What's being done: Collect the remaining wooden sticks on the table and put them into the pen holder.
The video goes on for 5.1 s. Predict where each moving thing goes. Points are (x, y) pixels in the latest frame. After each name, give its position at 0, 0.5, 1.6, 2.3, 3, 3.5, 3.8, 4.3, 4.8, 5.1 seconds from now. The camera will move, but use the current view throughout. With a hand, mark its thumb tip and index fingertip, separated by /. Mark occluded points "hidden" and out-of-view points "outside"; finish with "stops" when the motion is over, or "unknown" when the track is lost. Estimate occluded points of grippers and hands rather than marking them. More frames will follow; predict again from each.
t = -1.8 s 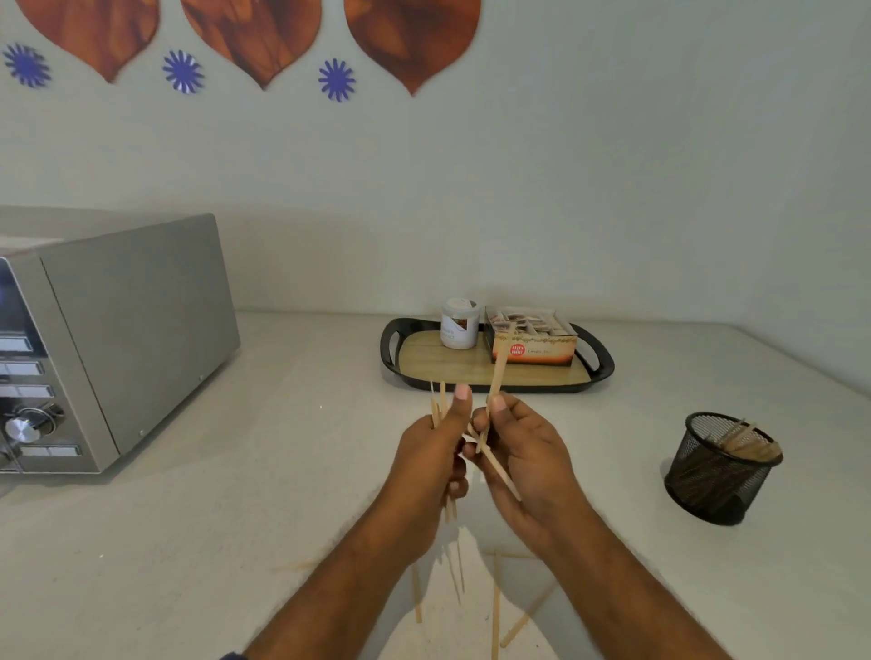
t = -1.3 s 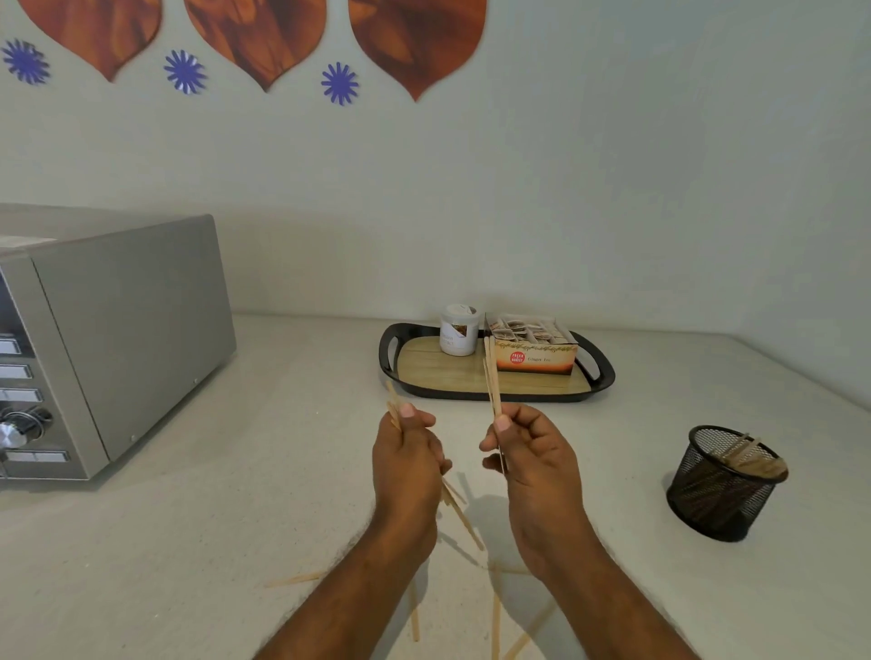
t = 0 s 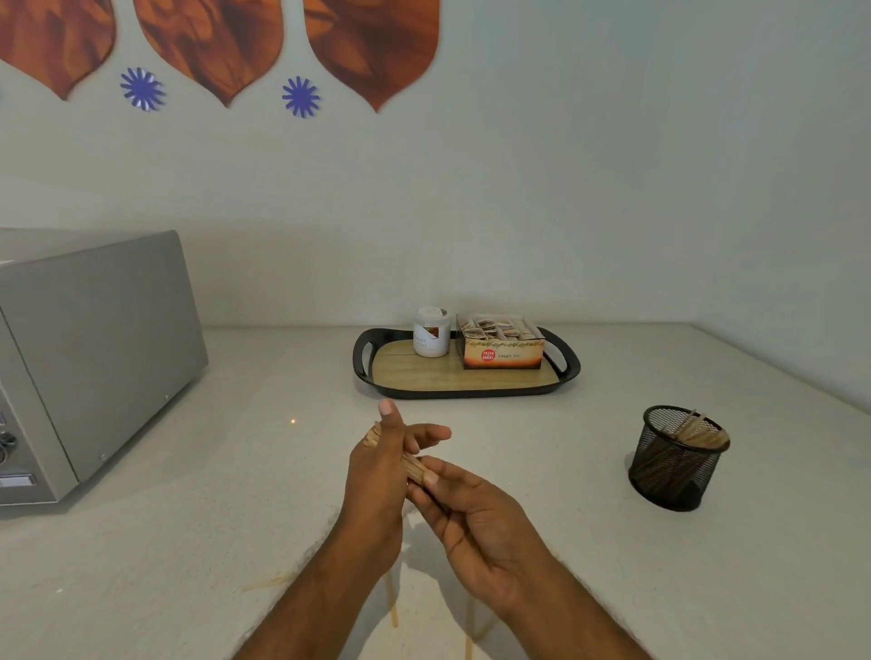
bunch of wooden sticks: (406, 463) (498, 445) hidden hidden hidden hidden hidden hidden hidden hidden
handful of thin wooden sticks: (456, 619) (456, 619) (456, 619) (456, 619) (456, 619) (431, 557) (442, 549) (450, 550) (446, 555) (444, 547)
left hand: (389, 399)/(420, 448) (417, 439)/(437, 455) (390, 519)/(379, 502) (344, 517)/(338, 497) (362, 549)/(374, 544) (408, 545)/(417, 495) (417, 534)/(424, 514) (439, 550)/(444, 513) (434, 536)/(433, 541) (428, 535)/(435, 543)
right hand: (422, 484)/(411, 470) (526, 447)/(521, 439) (662, 406)/(661, 413) (610, 396)/(635, 370) (500, 587)/(458, 525) (457, 552)/(470, 547) (467, 560)/(466, 516) (465, 540)/(459, 541) (460, 537)/(458, 541) (463, 529)/(459, 531)

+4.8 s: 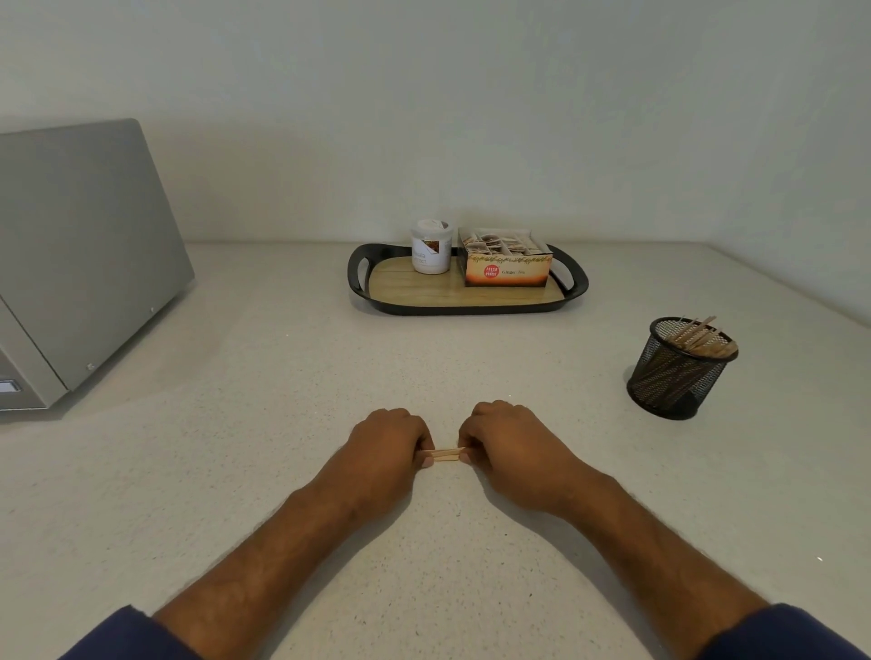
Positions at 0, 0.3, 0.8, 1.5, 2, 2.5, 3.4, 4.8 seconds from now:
handful of thin wooden sticks: (445, 455) (445, 446) (437, 432) (399, 376) (357, 378) (361, 396) (377, 410) (488, 385)
left hand: (432, 443)/(432, 447) (427, 442)/(434, 449) (415, 425)/(420, 430) (384, 389)/(402, 397) (385, 341)/(376, 391) (336, 345)/(381, 382) (362, 353)/(424, 380) (392, 375)/(393, 402)
right hand: (459, 444)/(456, 447) (462, 436)/(457, 438) (464, 414)/(463, 381) (478, 446)/(490, 454) (436, 407)/(431, 420) (424, 390)/(412, 402) (389, 423)/(379, 411) (508, 381)/(505, 374)

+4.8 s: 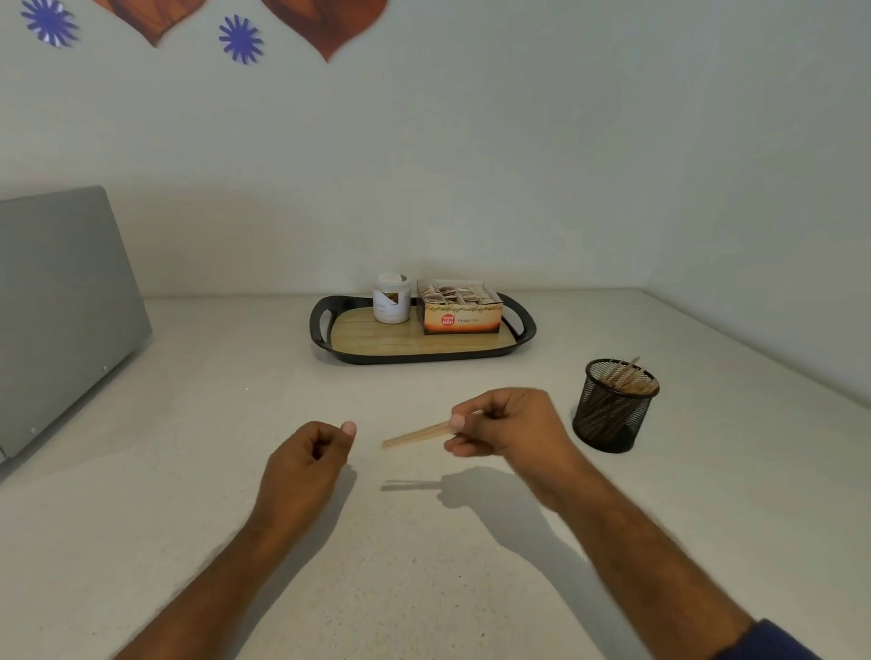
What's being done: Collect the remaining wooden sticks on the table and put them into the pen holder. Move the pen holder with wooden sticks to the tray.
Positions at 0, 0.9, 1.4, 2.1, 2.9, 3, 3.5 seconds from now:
handful of thin wooden sticks: (438, 430) (624, 372) hidden hidden hidden hidden hidden
black mesh pen holder: (615, 406) (615, 406) (615, 406) (616, 406) (569, 380) (540, 367) (424, 308)
left hand: (349, 425)/(351, 450) (360, 455)/(323, 412) (358, 457)/(322, 413) (359, 457)/(322, 413) (338, 411)/(298, 375) (340, 404)/(302, 370) (344, 407)/(310, 375)
right hand: (457, 425)/(455, 418) (633, 351)/(619, 360) (579, 341)/(605, 348) (592, 389)/(662, 377) (534, 391)/(580, 355) (510, 381)/(554, 342) (397, 323)/(432, 292)

